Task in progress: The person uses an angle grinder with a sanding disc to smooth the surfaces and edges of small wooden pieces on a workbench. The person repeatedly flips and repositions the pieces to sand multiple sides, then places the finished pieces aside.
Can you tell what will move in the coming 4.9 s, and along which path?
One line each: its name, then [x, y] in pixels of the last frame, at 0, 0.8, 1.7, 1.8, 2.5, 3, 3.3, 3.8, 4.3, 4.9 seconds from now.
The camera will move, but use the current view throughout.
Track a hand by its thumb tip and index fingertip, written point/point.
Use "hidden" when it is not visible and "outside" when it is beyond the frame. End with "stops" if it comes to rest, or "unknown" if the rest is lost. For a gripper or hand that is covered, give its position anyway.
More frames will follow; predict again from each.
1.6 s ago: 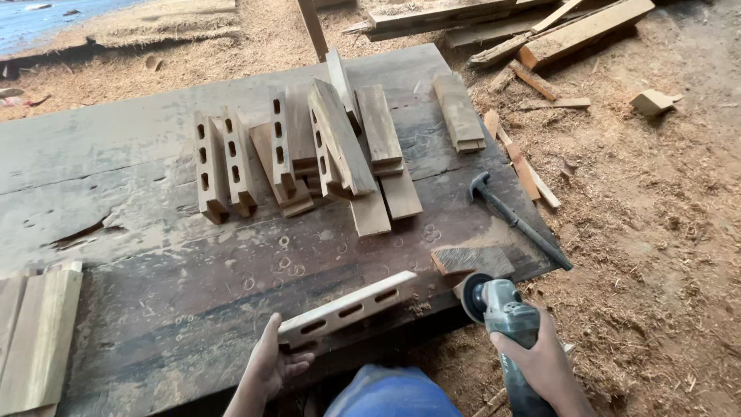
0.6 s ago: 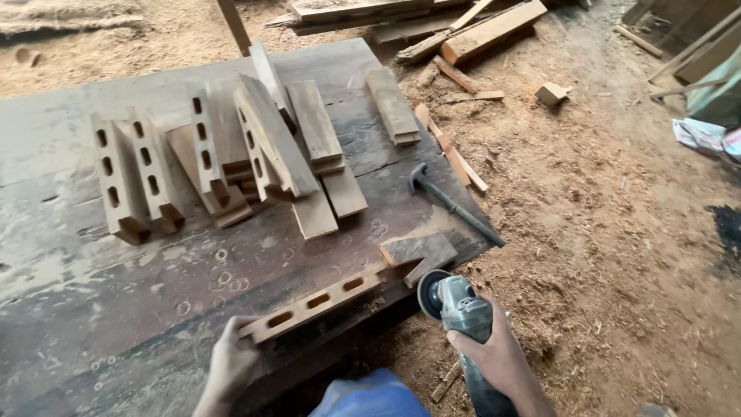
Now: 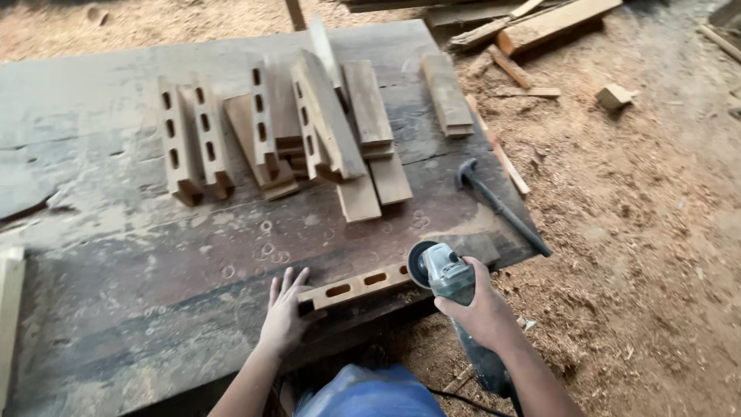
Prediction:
angle grinder: [459, 295] [340, 312] [417, 299] [428, 297] [469, 293] [455, 294] [389, 298] [363, 312] [454, 290] [406, 295]
left hand: [322, 312]/[313, 288] [310, 308]/[303, 277] [320, 308]/[311, 287] [322, 309]/[312, 287] [322, 310]/[311, 287] [322, 309]/[309, 272] [325, 308]/[312, 288] stops
right hand: [438, 304]/[470, 258] [323, 331]/[351, 272] [395, 313]/[425, 265] [406, 309]/[439, 262] [443, 302]/[478, 266] [432, 302]/[469, 267] [371, 313]/[406, 267] [348, 330]/[376, 274] [427, 299]/[465, 267] [390, 315]/[419, 269]

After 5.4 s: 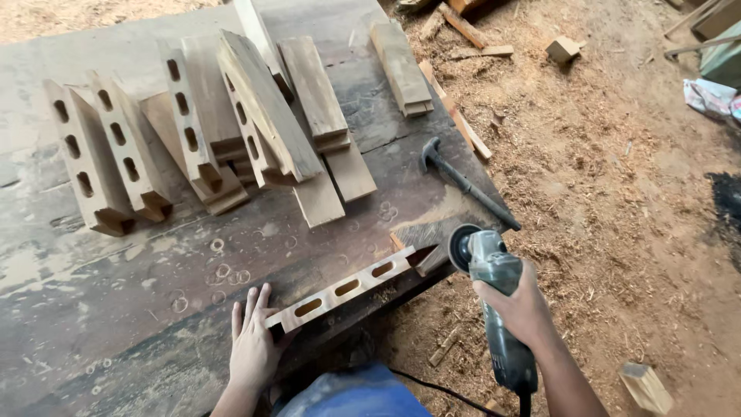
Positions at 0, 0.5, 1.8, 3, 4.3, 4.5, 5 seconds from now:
angle grinder: [499, 284] [347, 322] [304, 351] [514, 311] [424, 289] [422, 288] [418, 288]
slotted wooden piece: [342, 290] [346, 277] [344, 293] [343, 290] [295, 319] stops
left hand: [294, 326]/[278, 304] [287, 325]/[273, 305] [270, 335]/[263, 316] [280, 331]/[287, 300] [353, 302]/[339, 282] stops
right hand: [473, 282]/[512, 255] [337, 353]/[358, 285] [293, 390]/[300, 305] [518, 301]/[504, 287] [407, 307]/[433, 253] [405, 307]/[430, 252] [403, 308]/[426, 252]

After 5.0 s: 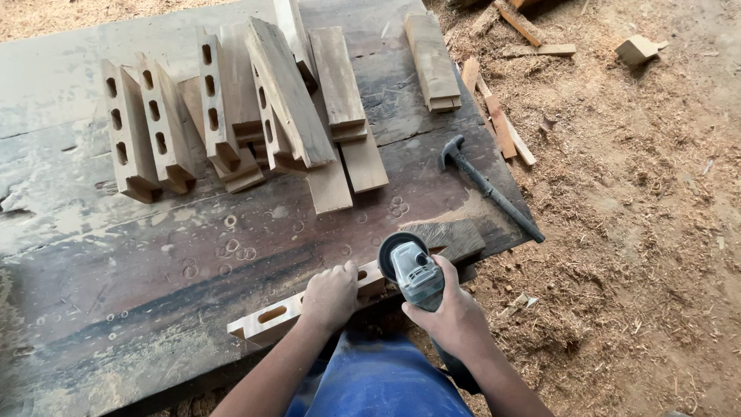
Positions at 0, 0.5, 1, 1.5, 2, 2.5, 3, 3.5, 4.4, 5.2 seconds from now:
angle grinder: [425, 291] [426, 295] [424, 285] [425, 287] [433, 286] [422, 284] [431, 281] [423, 285] [437, 305] [435, 306]
left hand: [362, 300]/[348, 279] [361, 300]/[348, 277] [362, 297]/[347, 278] [362, 299]/[348, 277] [362, 297]/[345, 276] [363, 300]/[346, 277] [362, 301]/[346, 277] [363, 302]/[347, 277] [352, 300]/[349, 261] [351, 301]/[351, 262]
right hand: [406, 309]/[439, 255] [408, 313]/[439, 259] [404, 305]/[435, 253] [405, 305]/[434, 252] [411, 300]/[446, 249] [405, 302]/[436, 249] [411, 298]/[445, 247] [407, 302]/[436, 249] [420, 325]/[447, 265] [419, 328]/[446, 266]

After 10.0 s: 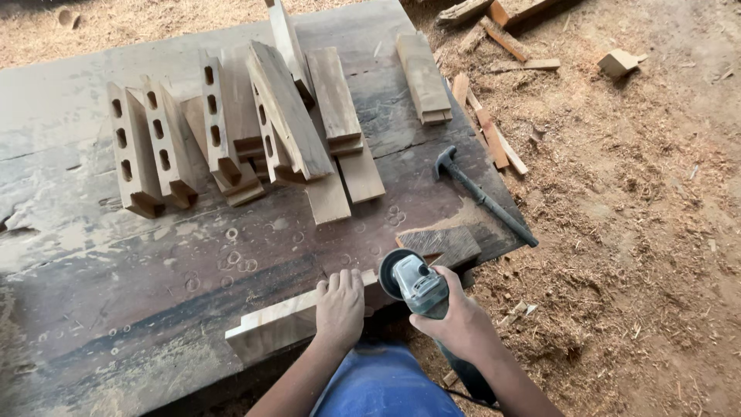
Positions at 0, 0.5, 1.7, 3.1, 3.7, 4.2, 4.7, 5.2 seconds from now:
angle grinder: [431, 301] [447, 311] [429, 305] [434, 340] [425, 337] [425, 337] [499, 351] [492, 355]
slotted wooden piece: [308, 314] [312, 333] [313, 330] [295, 310] [296, 309] [297, 310] [323, 330] [319, 343]
left hand: [354, 303]/[351, 269] [355, 306]/[349, 275] [357, 308]/[351, 273] [345, 319]/[329, 258] [345, 319]/[330, 258] [345, 318]/[331, 258] [328, 370]/[313, 293] [330, 388]/[307, 305]
right hand: [414, 322]/[441, 267] [428, 326]/[461, 273] [417, 328]/[437, 270] [437, 319]/[413, 324] [425, 316]/[403, 323] [426, 316]/[405, 324] [518, 341]/[469, 326] [512, 349]/[467, 330]

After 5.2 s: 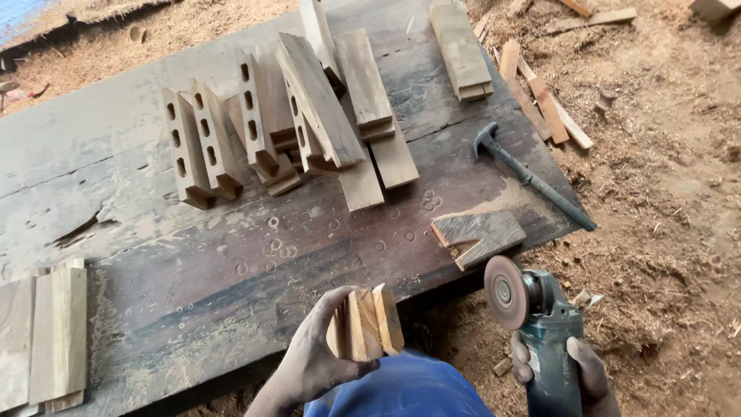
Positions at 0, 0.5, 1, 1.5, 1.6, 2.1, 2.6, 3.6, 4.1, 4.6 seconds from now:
angle grinder: [549, 345] [534, 329] [468, 303] [461, 301] [461, 302] [477, 332] [562, 337] [512, 325] [486, 315] [454, 301]
slotted wooden piece: [361, 323] [319, 304] [340, 290] [339, 289] [338, 289] [340, 285] [375, 302] [333, 297] [327, 311] [335, 312]
left hand: [372, 367]/[349, 287] [367, 304]/[350, 249] [388, 301]/[377, 248] [389, 302]/[379, 247] [389, 301]/[379, 247] [387, 298]/[378, 247] [375, 337]/[366, 265] [366, 301]/[341, 257] [374, 318]/[369, 276] [386, 314]/[377, 290]
right hand: [572, 340]/[520, 317] [550, 327]/[511, 309] [469, 279]/[447, 288] [460, 278]/[439, 289] [460, 279]/[439, 291] [481, 311]/[456, 319] [583, 333]/[543, 312] [527, 316]/[492, 326] [482, 307]/[469, 292] [435, 318]/[469, 261]

